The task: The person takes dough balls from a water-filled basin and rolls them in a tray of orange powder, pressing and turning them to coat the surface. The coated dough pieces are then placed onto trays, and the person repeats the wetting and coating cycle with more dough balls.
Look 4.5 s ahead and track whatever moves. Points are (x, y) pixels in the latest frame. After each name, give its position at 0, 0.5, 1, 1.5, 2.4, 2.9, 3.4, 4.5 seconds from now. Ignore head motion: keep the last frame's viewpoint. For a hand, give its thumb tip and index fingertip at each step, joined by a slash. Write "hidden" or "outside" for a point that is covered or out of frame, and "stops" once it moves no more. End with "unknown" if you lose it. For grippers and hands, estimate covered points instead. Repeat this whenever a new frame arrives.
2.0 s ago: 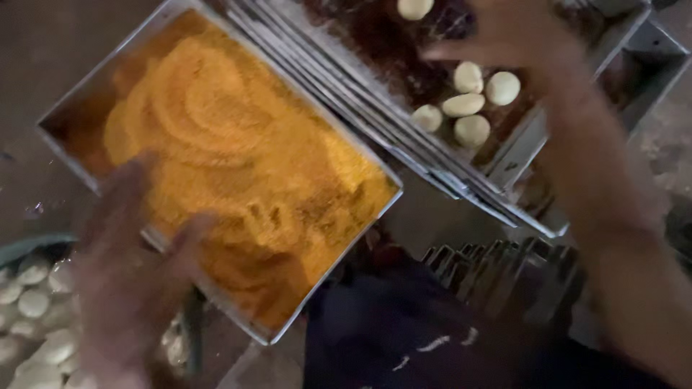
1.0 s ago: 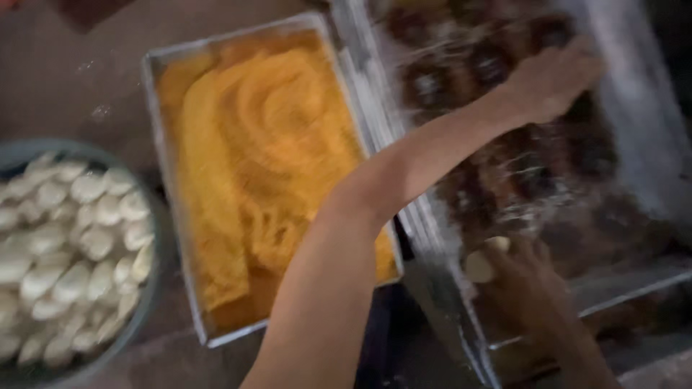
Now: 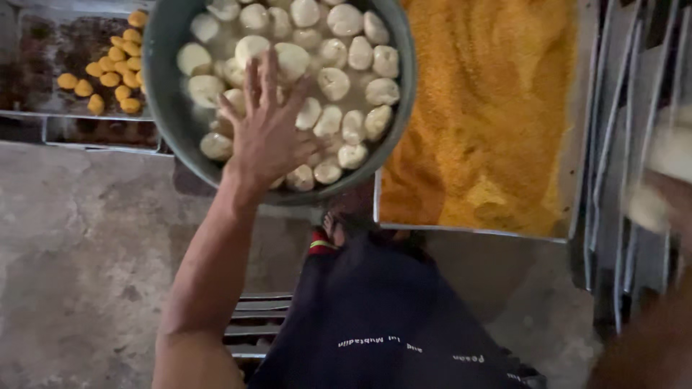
handful of dough balls: hidden hidden hidden hidden (290, 59) (270, 23) (253, 26) (491, 60)
left hand: (328, 140)/(309, 76) (323, 102)/(289, 22) (304, 126)/(292, 89) (288, 61)/(276, 21) (244, 16)/(241, 15) (234, 4)/(244, 0) (215, 11)/outside (222, 83)/(193, 53)

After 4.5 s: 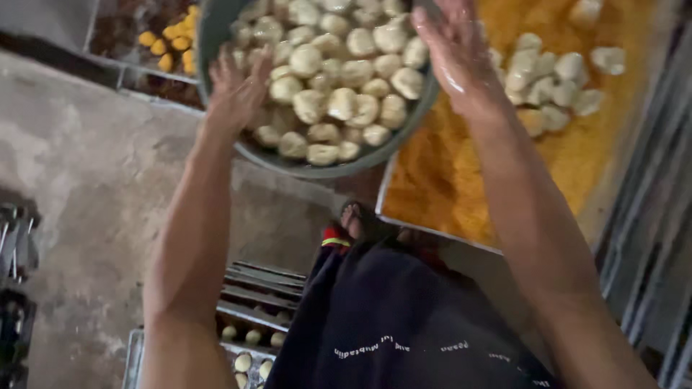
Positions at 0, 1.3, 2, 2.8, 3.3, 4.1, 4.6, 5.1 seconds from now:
handful of dough balls: hidden (309, 24) (520, 149) (520, 149) (520, 149) (520, 149) hidden hidden
handful of dough balls: hidden hidden hidden (326, 80) (311, 51) (545, 13) outside outside
left hand: (267, 58)/(248, 26) outside (362, 80)/(345, 46) (300, 43)/(325, 55) (295, 36)/(306, 34) (527, 28)/(513, 7) outside outside/(327, 5)
right hand: (432, 20)/outside outside (607, 94)/(611, 73) (331, 47)/(347, 46) (311, 40)/(314, 27) outside outside outside

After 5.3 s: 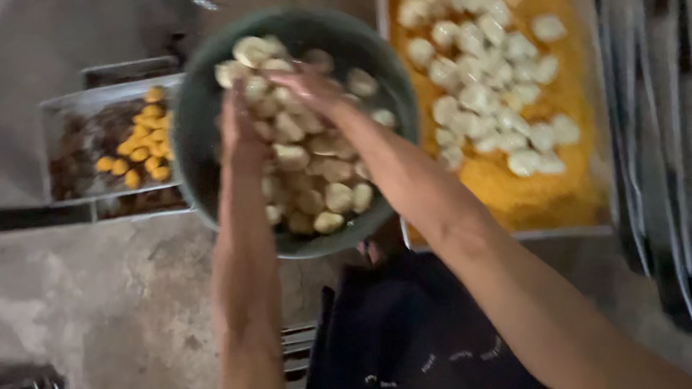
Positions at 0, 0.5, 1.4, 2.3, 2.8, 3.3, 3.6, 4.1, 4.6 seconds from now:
batch of dough balls: (262, 84) (304, 99) (492, 117) (499, 108) (479, 120) (488, 94) (483, 91) (485, 109) (500, 108)
left hand: (232, 71)/(261, 76) (275, 91)/(294, 76) (470, 90)/(436, 81) (505, 124)/(476, 103) (501, 170)/(453, 138) (463, 100)/(408, 86) (453, 69)/(420, 68) (462, 149)/(416, 131) (484, 118)/(456, 101)
right hand: (249, 64)/(249, 54) (308, 83)/(304, 57) (560, 86)/(537, 82) (580, 80)/(555, 60) (553, 137)/(534, 129) (596, 85)/(566, 84) (531, 55)/(505, 72) (568, 123)/(554, 118) (598, 80)/(565, 70)

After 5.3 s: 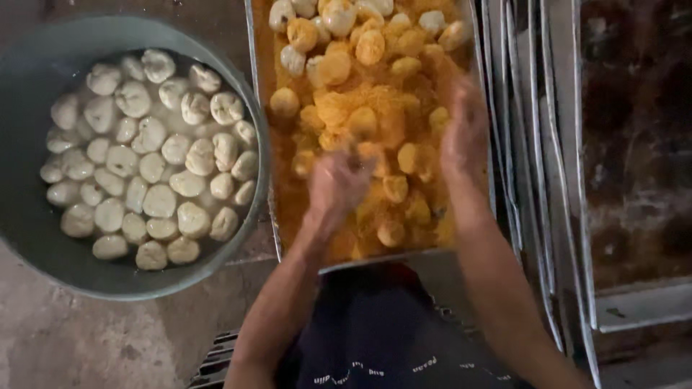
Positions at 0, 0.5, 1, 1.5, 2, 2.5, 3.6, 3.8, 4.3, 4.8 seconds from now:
batch of dough balls: (373, 113) (367, 71) (356, 73) (361, 48) (355, 63) (369, 68) (368, 79) (369, 68) (364, 90) (375, 103)
left hand: (373, 156)/(354, 146) (335, 19)/(294, 21) (351, 73)/(331, 97) outside outside outside (333, 46)/(290, 40) (338, 11)/(288, 3) (315, 61)/(314, 48) (336, 59)/(339, 56)
right hand: (460, 86)/(454, 73) (441, 21)/(411, 32) (404, 19)/(398, 36) outside outside outside/(391, 1) outside outside (425, 30)/(419, 28) (432, 62)/(422, 60)

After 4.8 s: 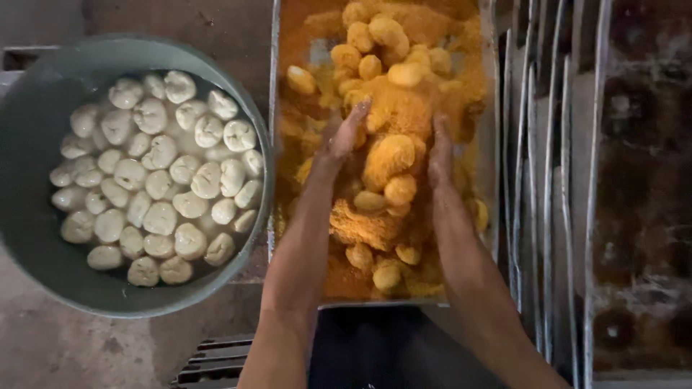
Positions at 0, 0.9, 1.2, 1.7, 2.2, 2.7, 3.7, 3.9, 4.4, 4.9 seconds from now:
batch of dough balls: (389, 140) (399, 95) (390, 145) (397, 138) (394, 128) (386, 125) (369, 124) (377, 146) (387, 162) (389, 196)
left hand: (356, 95)/(360, 90) (367, 33)/(380, 12) (353, 135)/(316, 103) (378, 102)/(381, 94) (386, 43)/(345, 12) (370, 57)/(347, 62) (353, 59)/(313, 45) (344, 99)/(315, 82) (367, 137)/(308, 120) (350, 193)/(333, 143)
right hand: (450, 110)/(441, 105) (432, 48)/(413, 36) (452, 129)/(465, 107) (440, 97)/(435, 91) (394, 22)/outside (411, 43)/(405, 39) (372, 38)/(382, 19) (378, 79)/(378, 62) (448, 115)/(430, 110) (457, 165)/(467, 145)

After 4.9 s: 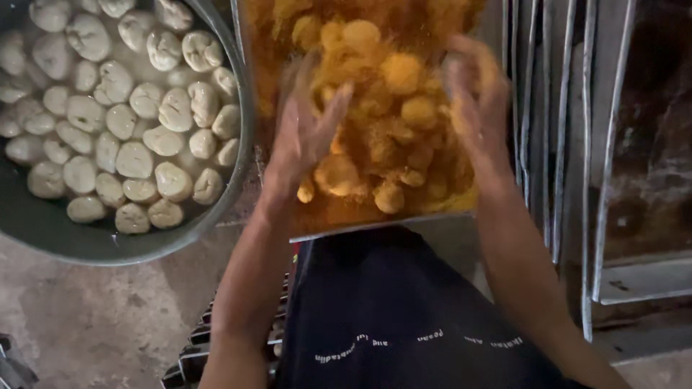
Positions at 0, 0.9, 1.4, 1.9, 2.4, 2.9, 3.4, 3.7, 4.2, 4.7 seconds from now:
batch of dough balls: (384, 108) (376, 110) (380, 79) (387, 40) (369, 17) (369, 35) (371, 39) (381, 42) (386, 106) (387, 54)
left hand: (340, 108)/(313, 51) (340, 90)/(335, 45) (389, 112)/(330, 88) outside outside (352, 43)/outside (331, 62)/(265, 35) outside (352, 129)/(305, 81) (363, 64)/(325, 42)
right hand: (458, 60)/(467, 37) (443, 63)/(432, 42) (468, 88)/(460, 68) (486, 53)/(504, 39) outside outside outside outside (471, 62)/(489, 40) (438, 38)/(412, 37)

